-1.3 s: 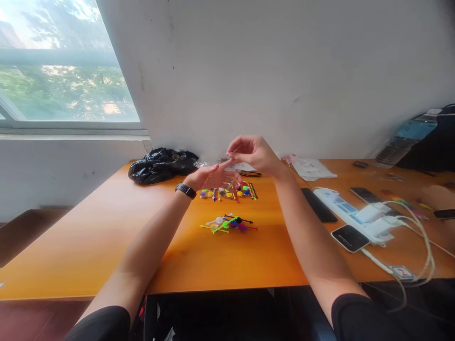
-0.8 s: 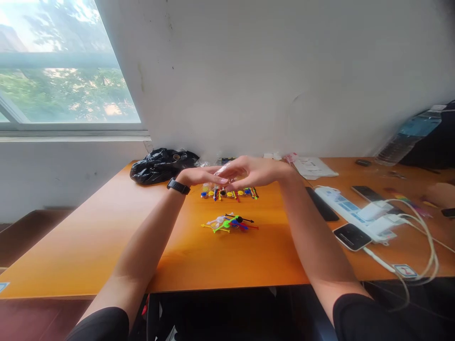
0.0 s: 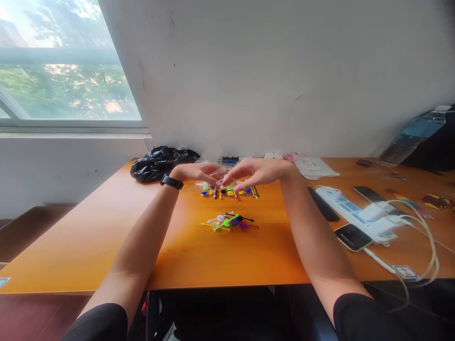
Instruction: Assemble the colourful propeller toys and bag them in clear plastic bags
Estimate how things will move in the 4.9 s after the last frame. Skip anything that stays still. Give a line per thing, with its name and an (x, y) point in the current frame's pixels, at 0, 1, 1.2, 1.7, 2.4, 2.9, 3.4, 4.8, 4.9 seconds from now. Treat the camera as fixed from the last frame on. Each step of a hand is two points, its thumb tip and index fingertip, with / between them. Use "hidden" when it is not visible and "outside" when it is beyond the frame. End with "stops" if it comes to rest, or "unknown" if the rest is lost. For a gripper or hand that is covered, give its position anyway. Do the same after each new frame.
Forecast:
clear plastic bag: (218, 177) (219, 169) (211, 164) (207, 165) (208, 167) (212, 167) (218, 164) (222, 170) (221, 170)
black and white propeller toys: (230, 218) (230, 218) (230, 218) (230, 218) (224, 204) (235, 146) (230, 155) (222, 172) (221, 172)
left hand: (222, 188)/(225, 186) (223, 182)/(236, 172) (213, 177)/(223, 168) (207, 176)/(213, 168) (207, 179)/(212, 172) (210, 179)/(217, 169) (217, 178)/(227, 167) (225, 186)/(229, 178) (225, 186)/(230, 179)
right hand: (238, 195)/(225, 190) (226, 158)/(228, 157) (229, 154)/(233, 156) (230, 221)/(229, 212) (226, 204)/(226, 200) (245, 143)/(248, 143) (237, 151)/(238, 151) (230, 175)/(233, 178) (231, 173)/(233, 176)

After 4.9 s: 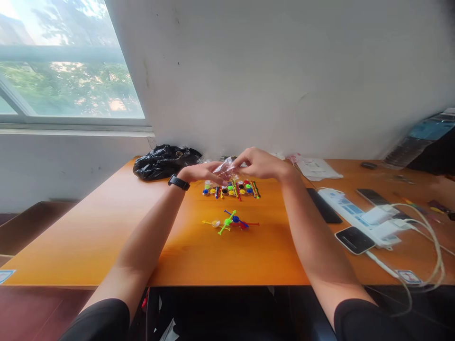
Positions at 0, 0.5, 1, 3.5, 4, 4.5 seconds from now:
clear plastic bag: (223, 170) (219, 178) (218, 172) (212, 172) stops
black and white propeller toys: (223, 171) (215, 182) (213, 179) (207, 175) (207, 173) hidden
green propeller toy: (227, 223) (227, 223) (227, 223) (238, 152) (224, 162) (219, 171)
left hand: (227, 186)/(231, 179) (223, 186)/(229, 181) (220, 176)/(230, 173) (212, 160)/(220, 169) (214, 159)/(222, 167) (219, 163)/(225, 170)
right hand: (234, 173)/(235, 176) (234, 178)/(234, 176) (232, 167)/(233, 166) (246, 152)/(245, 150) (230, 159)/(229, 159) (226, 168)/(227, 167)

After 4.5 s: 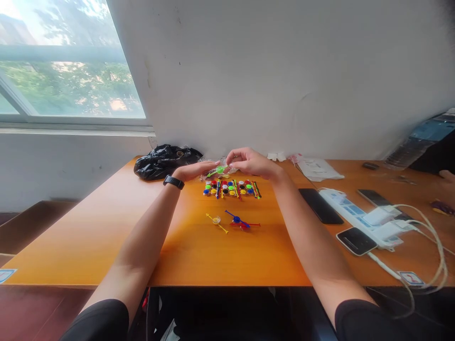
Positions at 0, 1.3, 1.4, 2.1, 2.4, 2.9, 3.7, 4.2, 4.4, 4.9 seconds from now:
clear plastic bag: (215, 171) (226, 162) (226, 160) (237, 166) (242, 177) (236, 176) (237, 177) (222, 167) (217, 153) (224, 160)
green propeller toy: (220, 170) (229, 165) (225, 165) (239, 169) (242, 177) (236, 183) (237, 185) (224, 173) (220, 164) (220, 169)
yellow propeller toy: (217, 221) (217, 221) (217, 221) (217, 221) (217, 221) (217, 221) (217, 221) (217, 221) (217, 221) (227, 191)
left hand: (220, 163)/(226, 170) (229, 157)/(234, 159) (229, 158)/(235, 155) (236, 178)/(237, 175) (232, 179)/(240, 171) (234, 193)/(239, 191) (235, 193)/(239, 191) (222, 177)/(224, 176) (219, 167)/(223, 164) (219, 167)/(221, 167)
right hand: (227, 168)/(228, 166) (236, 160)/(232, 157) (237, 154)/(233, 152) (241, 151)/(245, 153) (241, 159)/(244, 159) (238, 160)/(239, 162) (238, 170)/(237, 172) (227, 165)/(231, 170) (219, 219)/(215, 210) (208, 221)/(204, 223)

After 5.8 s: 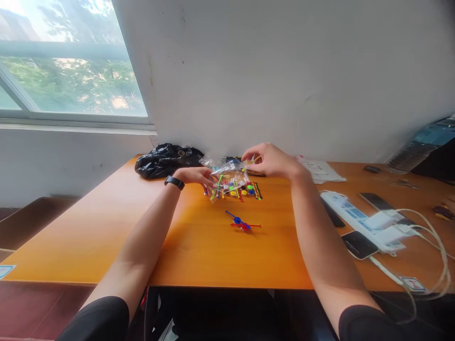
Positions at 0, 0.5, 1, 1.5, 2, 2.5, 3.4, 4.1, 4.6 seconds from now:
clear plastic bag: (227, 178) (227, 178) (227, 178) (228, 174) (229, 177) (230, 178) (232, 176) (230, 174) (227, 168)
green propeller toy: (218, 185) (217, 186) (221, 184) (223, 180) (223, 183) (223, 184) (223, 183) (225, 184) (225, 177)
yellow propeller toy: (252, 162) (243, 173) (238, 177) (240, 175) (239, 178) (240, 180) (240, 179) (236, 180) (232, 174)
left hand: (217, 189)/(218, 189) (217, 191)/(219, 191) (219, 190)/(220, 191) (222, 185)/(226, 184) (222, 187)/(222, 186) (224, 189)/(225, 189) (223, 186)/(224, 185) (224, 186)/(226, 185) (224, 183)/(227, 181)
right hand: (250, 168)/(242, 163) (246, 171)/(239, 165) (245, 173)/(238, 175) (247, 167)/(239, 168) (246, 176)/(248, 177) (244, 178)/(250, 180) (250, 171)/(249, 172) (243, 175)/(239, 174) (238, 151)/(240, 148)

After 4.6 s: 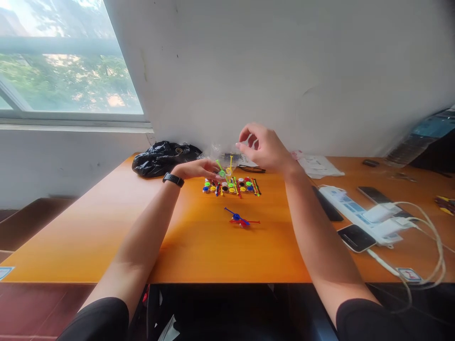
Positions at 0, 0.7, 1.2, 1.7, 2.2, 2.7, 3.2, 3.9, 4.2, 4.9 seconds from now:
clear plastic bag: (224, 164) (219, 158) (227, 169) (229, 171) (228, 171) (229, 170) (228, 170) (229, 173) stops
green propeller toy: (223, 173) (219, 166) (225, 177) (226, 180) (226, 179) (225, 181) (226, 180) (228, 180) (229, 182) (224, 185)
yellow propeller toy: (230, 170) (226, 162) (233, 175) (234, 178) (233, 178) (233, 178) (233, 178) (235, 176) (235, 178) (232, 183)
blue propeller toy: (236, 217) (238, 215) (235, 151) (233, 157) (232, 155) (233, 156) (228, 158) (225, 171) (225, 169) (225, 175)
left hand: (222, 180)/(225, 177) (220, 172)/(222, 169) (224, 183)/(226, 181) (227, 187)/(225, 186) (226, 188)/(227, 185) (223, 188)/(225, 186) (226, 186)/(227, 185) (230, 184)/(228, 184) (231, 180)/(230, 183) (231, 181)/(228, 185)
right hand: (235, 147)/(237, 144) (231, 210)/(227, 210) (239, 139)/(242, 139) (235, 146)/(236, 146) (236, 144)/(235, 146) (238, 145)/(236, 147) (232, 149)/(230, 150) (228, 160)/(228, 160) (234, 157)/(229, 158) (237, 163)/(234, 161)

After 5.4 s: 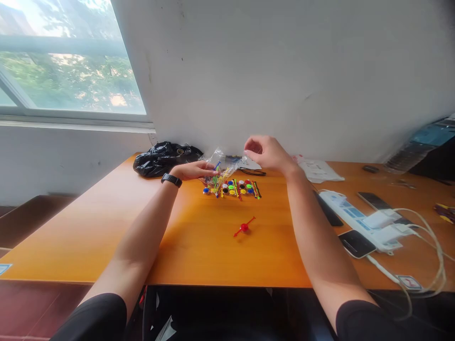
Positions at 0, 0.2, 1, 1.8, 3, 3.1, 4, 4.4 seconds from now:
clear plastic bag: (222, 169) (213, 163) (211, 161) (229, 203) (236, 208) (236, 208) (229, 203) (231, 213)
green propeller toy: (214, 181) (206, 173) (206, 170) (228, 219) (234, 224) (233, 223) (233, 217) (235, 228)
yellow propeller toy: (220, 178) (213, 173) (212, 169) (233, 212) (239, 219) (239, 218) (237, 212) (240, 222)
blue propeller toy: (215, 170) (206, 165) (206, 161) (222, 205) (231, 214) (230, 213) (227, 210) (229, 220)
red propeller toy: (245, 227) (245, 227) (244, 227) (246, 230) (242, 188) (234, 191) (222, 207) (222, 222)
left hand: (219, 175)/(219, 178) (210, 167)/(208, 173) (211, 163)/(209, 170) (232, 214)/(231, 211) (238, 230)/(238, 215) (238, 229)/(238, 214) (238, 217)/(236, 206) (234, 205)/(230, 224)
right hand: (245, 155)/(244, 156) (246, 199)/(247, 194) (255, 235)/(253, 223) (255, 225)/(252, 227) (248, 181)/(243, 179) (241, 180)/(238, 179) (232, 187)/(233, 194) (241, 197)/(241, 200)

